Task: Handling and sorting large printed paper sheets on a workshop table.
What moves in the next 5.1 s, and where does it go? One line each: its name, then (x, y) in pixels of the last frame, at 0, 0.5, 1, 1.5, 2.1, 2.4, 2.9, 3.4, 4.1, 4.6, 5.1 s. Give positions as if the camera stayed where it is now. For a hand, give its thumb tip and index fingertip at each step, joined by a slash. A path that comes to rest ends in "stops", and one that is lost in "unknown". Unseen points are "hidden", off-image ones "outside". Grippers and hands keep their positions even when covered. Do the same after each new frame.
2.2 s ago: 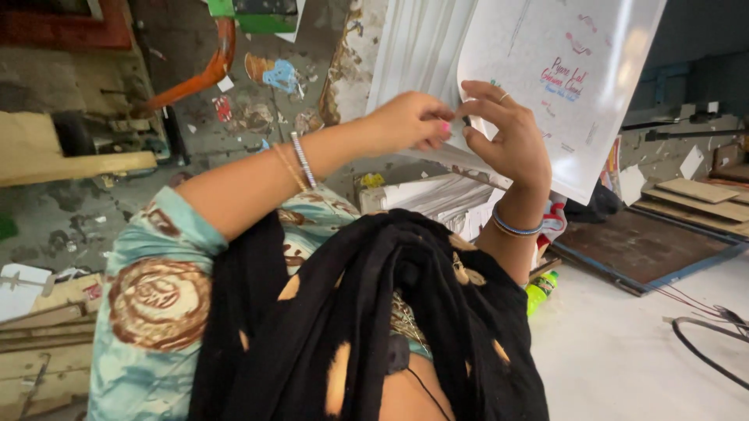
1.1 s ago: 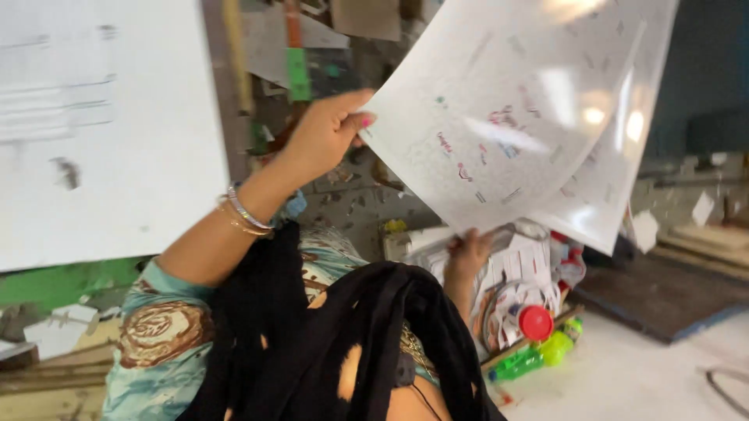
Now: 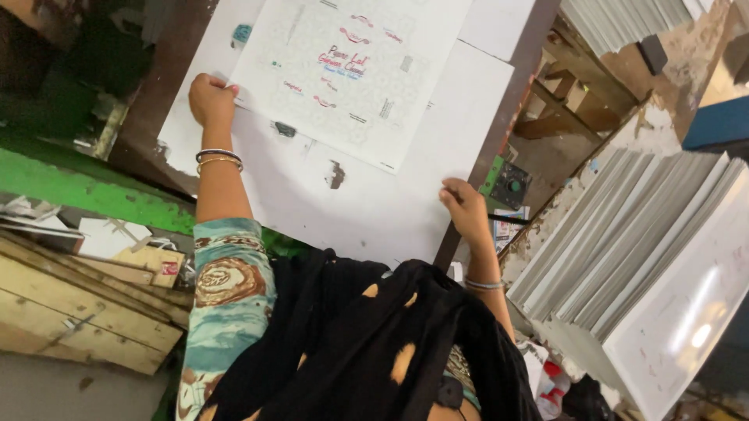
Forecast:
glossy white printed sheet: (696, 287) (696, 287) (696, 287) (696, 348) (664, 331) (631, 303) (469, 86) (338, 43) (324, 22) hidden hidden
right hand: (444, 191)/(447, 182) (624, 327)/(633, 324) (570, 332)/(580, 311) (585, 340)/(600, 323) outside (573, 386)/(584, 385) (469, 207)/(487, 192) (408, 149)/(420, 131) (476, 200)/(481, 189) (631, 329)/(643, 325) (570, 329)/(576, 310)

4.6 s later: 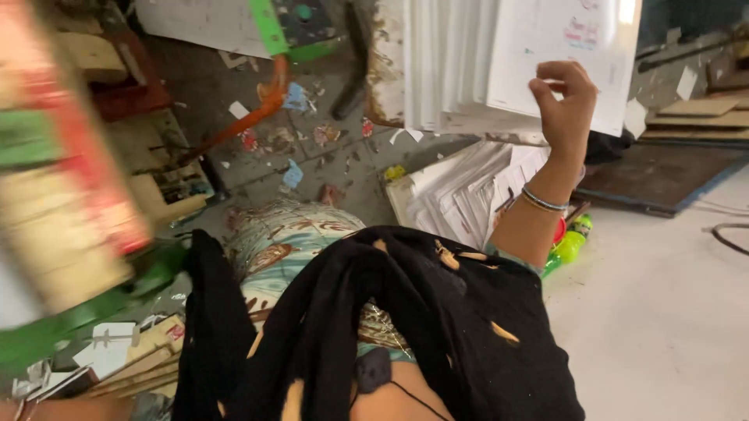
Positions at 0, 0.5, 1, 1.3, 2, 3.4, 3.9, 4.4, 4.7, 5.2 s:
glossy white printed sheet: (571, 35) (571, 35) (572, 88) (581, 71) (507, 36) outside outside hidden hidden hidden
glossy white printed sheet: hidden hidden hidden hidden (590, 45) (590, 45) (590, 45) (590, 45) (585, 69) (596, 70)
right hand: (528, 80)/(537, 67) (473, 130)/(466, 109) (469, 143)/(463, 122) (481, 139)/(502, 103) (490, 163)/(507, 149) (250, 77)/(243, 64) (508, 53)/(514, 38) (484, 135)/(482, 99) (472, 143)/(463, 116) (481, 137)/(483, 105)

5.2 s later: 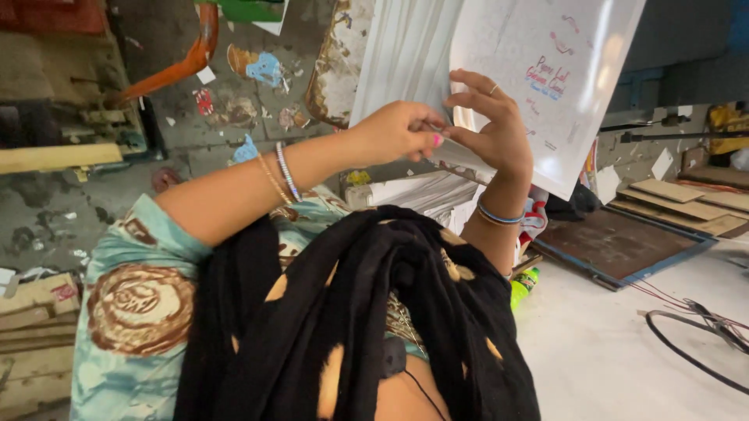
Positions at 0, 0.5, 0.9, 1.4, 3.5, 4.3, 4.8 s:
glossy white printed sheet: (547, 72) (590, 72) (551, 49) outside hidden hidden hidden
glossy white printed sheet: hidden hidden hidden (597, 4) (597, 4) (597, 4) (569, 78)
left hand: (439, 139)/(444, 129) (478, 86)/(474, 95) (418, 84)/(418, 73) outside unknown
right hand: (443, 135)/(451, 104) (477, 110)/(482, 75) (536, 191)/(567, 188) (414, 108)/(418, 110) (466, 132)/(465, 97) (453, 126)/(448, 105) (462, 126)/(452, 108)

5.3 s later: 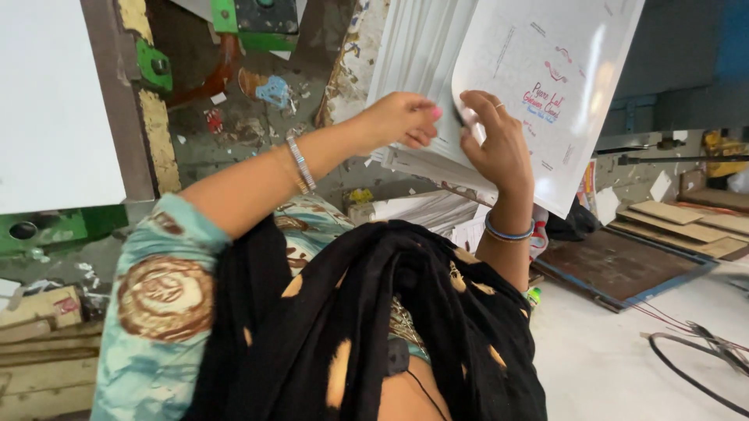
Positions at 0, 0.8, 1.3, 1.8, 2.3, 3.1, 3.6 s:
glossy white printed sheet: (544, 94) (574, 114) (554, 96) (536, 100) (518, 84) (520, 69) outside
left hand: (437, 112)/(437, 115) (421, 122)/(413, 127) (411, 118)/(410, 122) (393, 127)/(400, 122) (368, 109)/(367, 107) (420, 68)/(425, 41) unknown
right hand: (466, 132)/(464, 102) (417, 166)/(454, 143) (414, 154)/(447, 133) (542, 214)/(543, 210) (520, 203)/(514, 211) (447, 186)/(445, 188) (283, 46)/(291, 39)

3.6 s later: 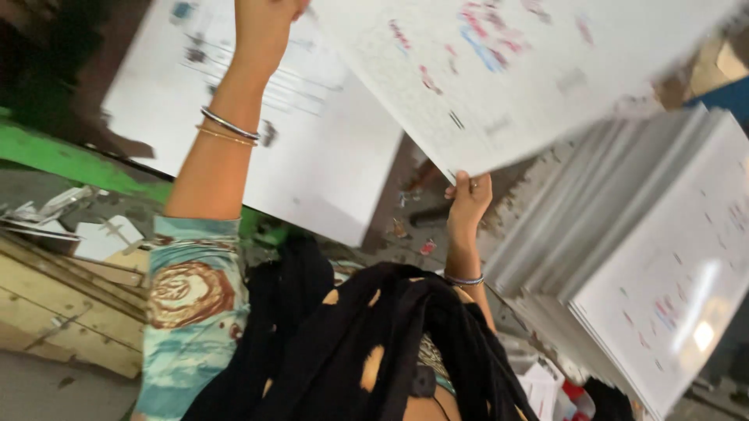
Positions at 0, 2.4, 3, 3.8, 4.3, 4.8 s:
glossy white printed sheet: (673, 281) (673, 281) (683, 335) (684, 328) (711, 318) (565, 138)
right hand: (463, 170)/(468, 166) (546, 317)/(552, 300) (561, 328)/(572, 313) (577, 316)/(585, 306) (600, 326)/(636, 325) (551, 234)/(563, 210)

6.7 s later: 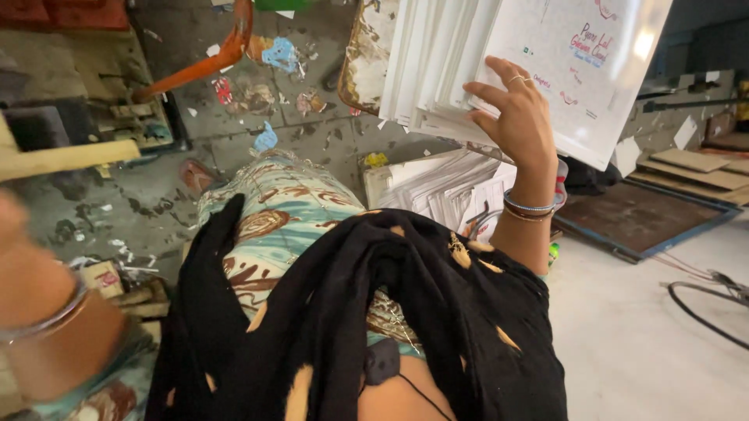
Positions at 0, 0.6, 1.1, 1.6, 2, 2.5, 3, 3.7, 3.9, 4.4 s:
glossy white printed sheet: (583, 47) (575, 67) (580, 71) (587, 67) (590, 61) (586, 61) (578, 59) (649, 58) (554, 102) (533, 75)
right hand: (471, 119)/(468, 89) (463, 136)/(462, 105) (473, 160)/(478, 122) (477, 156)/(490, 119) (479, 152)/(499, 118) (492, 127)/(495, 111) (487, 137)/(490, 119) (608, 124)/(596, 120) (465, 158)/(457, 144) (576, 192)/(573, 192)

